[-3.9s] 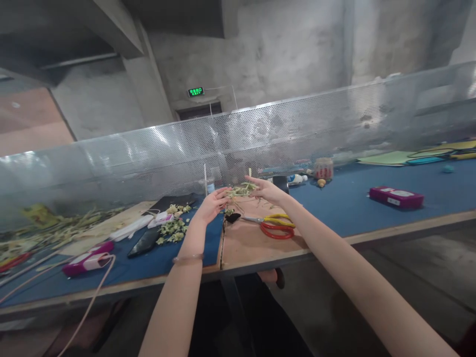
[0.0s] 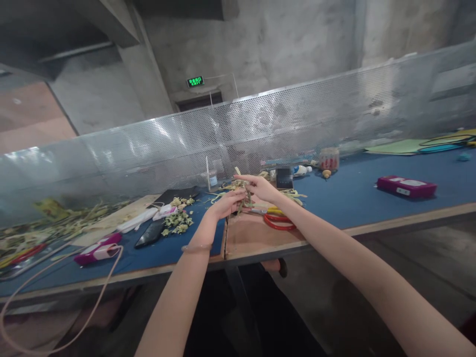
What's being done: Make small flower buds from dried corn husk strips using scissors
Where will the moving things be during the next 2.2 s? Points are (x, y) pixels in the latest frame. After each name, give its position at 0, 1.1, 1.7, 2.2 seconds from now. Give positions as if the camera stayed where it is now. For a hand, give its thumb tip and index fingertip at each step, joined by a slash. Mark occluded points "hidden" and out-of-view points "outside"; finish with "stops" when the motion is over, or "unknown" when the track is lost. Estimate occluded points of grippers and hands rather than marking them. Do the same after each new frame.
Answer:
left hand: (247, 196)/(252, 196) (243, 195)/(242, 189) (245, 197)/(244, 189) (239, 188)/(239, 184)
right hand: (248, 187)/(235, 178) (247, 188)/(244, 188) (252, 179)/(250, 176) (235, 203)/(245, 208)

